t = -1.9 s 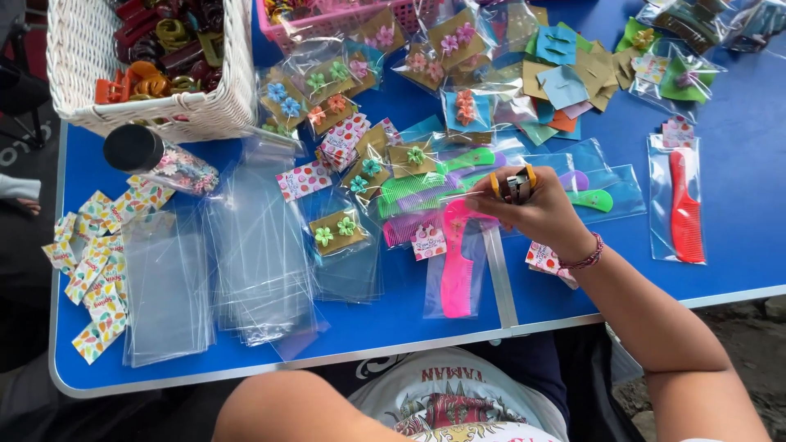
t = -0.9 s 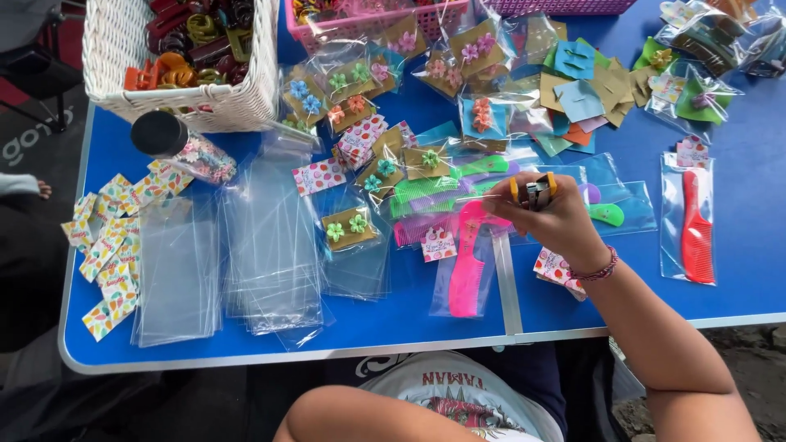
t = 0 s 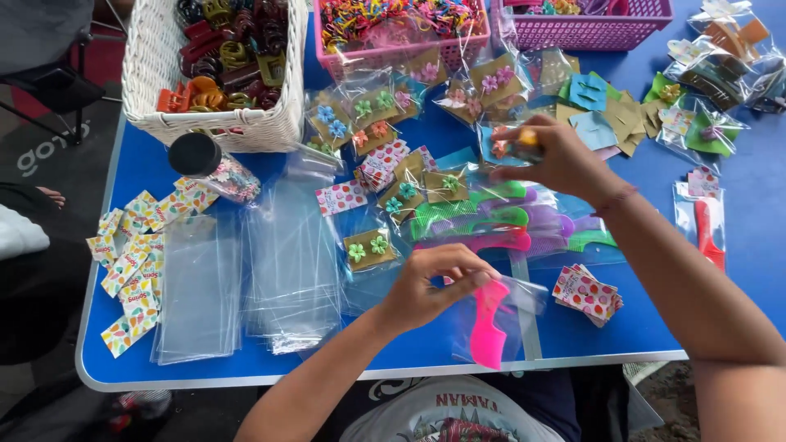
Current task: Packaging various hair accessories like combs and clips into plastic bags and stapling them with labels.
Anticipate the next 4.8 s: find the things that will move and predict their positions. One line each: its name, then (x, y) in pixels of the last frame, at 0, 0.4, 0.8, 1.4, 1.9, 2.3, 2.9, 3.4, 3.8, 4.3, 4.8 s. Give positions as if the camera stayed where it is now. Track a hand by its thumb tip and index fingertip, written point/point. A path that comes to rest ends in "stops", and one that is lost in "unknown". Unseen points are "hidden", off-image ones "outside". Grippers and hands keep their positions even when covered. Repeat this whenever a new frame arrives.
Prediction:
yellow stapler: (526, 146) (465, 118) (460, 118) (427, 160) (392, 201) (457, 97) (514, 218) (540, 230) (542, 228) (539, 237) (536, 237)
pink comb in clear bag: (489, 323) (478, 323) (477, 326) (479, 338) (479, 339) (480, 338) (464, 303) (475, 304) (473, 304) (477, 314) (476, 315)
packet of orange clips on blue card: (499, 144) (443, 120) (454, 79) (438, 99) hidden hidden hidden hidden hidden hidden hidden
packet with small green clip on brown card: (448, 184) (448, 184) (432, 124) (431, 126) hidden hidden hidden hidden hidden hidden hidden
packet of teal flower clips: (400, 198) (400, 198) (400, 198) (404, 195) (422, 98) stops
packet of light green flower clips: (367, 249) (367, 249) (367, 249) (367, 249) (369, 252) (402, 142) (413, 146) stops
left hand: (491, 277)/(496, 274) (475, 277)/(485, 278) (475, 285)/(484, 284) (481, 311)/(490, 307) (481, 313)/(487, 309) (479, 311)/(486, 307) (458, 237)/(461, 231) (480, 238)/(486, 232) (483, 250)/(484, 232) (475, 244)/(482, 236) (465, 246)/(489, 256)
right hand: (497, 177)/(495, 140) (445, 138)/(442, 116) (451, 138)/(445, 119) (410, 200)/(405, 169) (374, 236)/(384, 204) (418, 126)/(425, 118) (484, 253)/(482, 227) (499, 255)/(501, 247) (496, 253)/(501, 241) (497, 260)/(498, 246) (498, 261)/(500, 239)

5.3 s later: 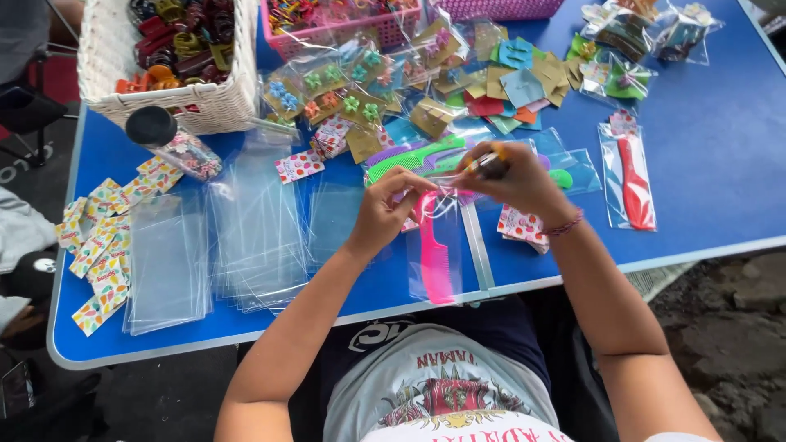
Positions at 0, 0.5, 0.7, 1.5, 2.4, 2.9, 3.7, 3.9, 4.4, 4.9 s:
yellow stapler: (488, 163) (556, 195) (557, 183) (482, 150) (472, 173) (492, 317) (598, 306) (604, 302) (609, 298) (621, 250)
pink comb in clear bag: (434, 248) (409, 251) (401, 253) (398, 238) (404, 243) (323, 376) (295, 400) (294, 391) (284, 373) hidden
red fruit-print label: (521, 225) (528, 219) (521, 201) (428, 160) (423, 179) (346, 275) hidden hidden hidden hidden
left hand: (418, 188)/(433, 184) (406, 186)/(430, 189) (403, 188)/(426, 189) (423, 175)/(424, 172) (427, 186)/(427, 173) (341, 288)/(351, 286) (271, 341)/(272, 333) (270, 341)/(276, 330) (269, 345)/(288, 337) (277, 342)/(269, 352)
right hand: (458, 185)/(461, 169) (537, 223)/(546, 204) (534, 209)/(545, 196) (441, 165)/(444, 141) (437, 188)/(428, 167) (473, 335)/(455, 317) (584, 274)/(583, 279) (583, 275)/(575, 284) (582, 283)/(585, 293) (596, 288)/(585, 279)

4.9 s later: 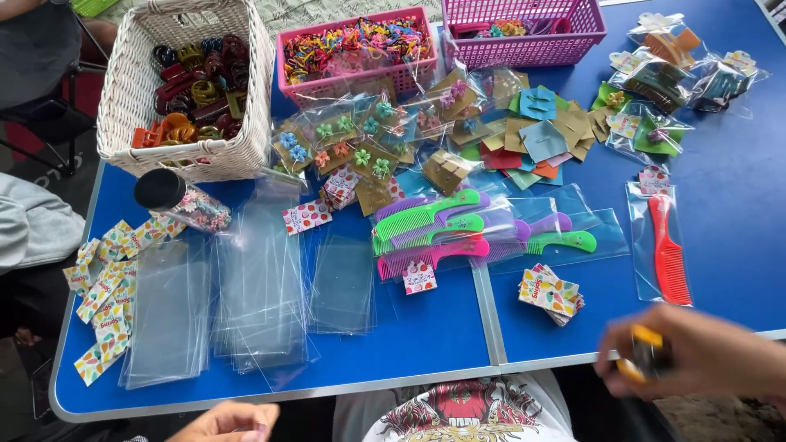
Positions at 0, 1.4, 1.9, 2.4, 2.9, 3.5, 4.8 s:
yellow stapler: (645, 354) (560, 220) (550, 238) (544, 246) (548, 239) (511, 244) (502, 237)
pink comb in clear bag: hidden (444, 309) (442, 302) (428, 317) (429, 319) (449, 321) (453, 321)
red fruit-print label: hidden (498, 202) (494, 210) (489, 217) (484, 227) (465, 245) (467, 242)
left hand: (267, 428)/(257, 441) (438, 241)/(452, 224) (437, 239)/(436, 225) (447, 249)/(447, 238) (448, 252)/(445, 239) (446, 253)/(448, 241) (450, 261)/(451, 243)
right hand: (614, 395)/(603, 380) (506, 209)/(512, 189) (499, 217)/(512, 195) (497, 224)/(503, 205) (489, 226)/(495, 212) (469, 246)/(465, 223) (473, 255)/(465, 221)

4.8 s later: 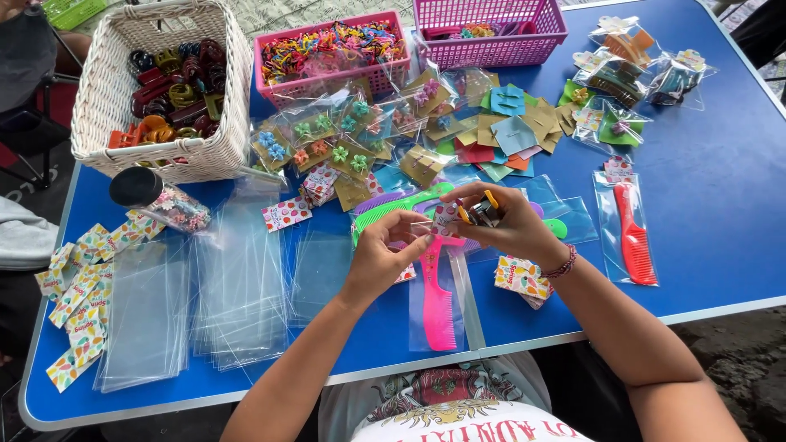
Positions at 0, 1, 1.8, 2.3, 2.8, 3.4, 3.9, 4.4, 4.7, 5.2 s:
pink comb in clear bag: (436, 295) (420, 292) (420, 295) (433, 298) (432, 297) (432, 299) (430, 298) stops
left hand: (431, 237)/(431, 220) (425, 231)/(422, 222) (418, 227)/(424, 218) (423, 231)/(425, 219) (424, 230)/(426, 220) (424, 232)/(427, 220) (425, 234)/(426, 219) (418, 230)/(420, 214) (414, 227)/(421, 214) (425, 232)/(423, 215)
right hand: (453, 230)/(444, 198) (459, 216)/(443, 182) (455, 232)/(441, 193) (450, 236)/(442, 205) (451, 235)/(443, 202) (447, 236)/(441, 216) (446, 236)/(438, 209) (452, 223)/(451, 205) stops

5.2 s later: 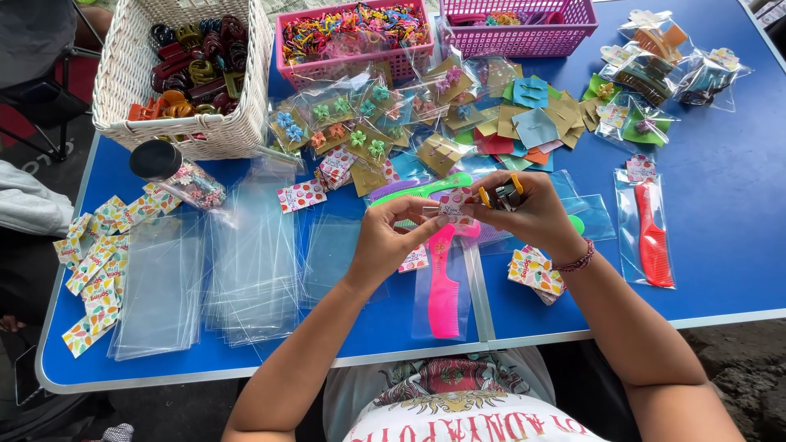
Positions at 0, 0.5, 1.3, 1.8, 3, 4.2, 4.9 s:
yellow stapler: (502, 194) (502, 191) (497, 195) (502, 192) (485, 203) (453, 211) (490, 177)
pink comb in clear bag: (442, 281) (441, 276) (448, 279) (448, 276) (442, 285) (444, 289) (440, 263)
red fruit-print label: (454, 206) (448, 203) (453, 201) (456, 201) (455, 207) (441, 214) (443, 193)
left hand: (444, 220)/(442, 203) (433, 214)/(433, 199) (437, 218)/(437, 202) (436, 215)/(437, 199) (443, 221)/(439, 209) (443, 223)/(440, 210) (425, 207)/(424, 193)
right hand: (468, 215)/(469, 196) (475, 219)/(472, 199) (467, 217)/(468, 202) (469, 214)/(473, 198) (483, 163)/(470, 207) (447, 180)/(451, 214) (484, 149)/(490, 198)

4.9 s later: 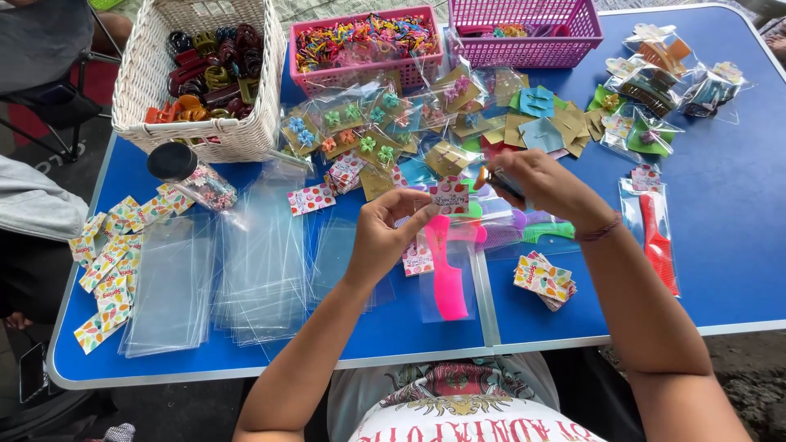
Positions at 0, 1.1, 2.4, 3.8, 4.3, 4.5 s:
yellow stapler: (497, 182) outside (562, 154) (573, 234) (541, 197) (522, 200)
pink comb in clear bag: (447, 265) (686, 136) (694, 249) stops
red fruit-print label: (451, 196) (708, 85) (686, 184) stops
green comb in clear bag: (427, 196) (427, 196) (427, 196) (450, 220) (453, 256) (460, 269)
left hand: (433, 209)/(432, 196) (426, 202)/(428, 190) (397, 181)/(397, 169) (455, 236)/(445, 183) (457, 236)/(456, 228) (456, 248)/(457, 233)
right hand: (492, 154)/(497, 202) (734, 100)/(749, 112) (536, 170)/(548, 155) (511, 221)/(519, 214) (493, 211)/(493, 183) (475, 218)/(477, 208)

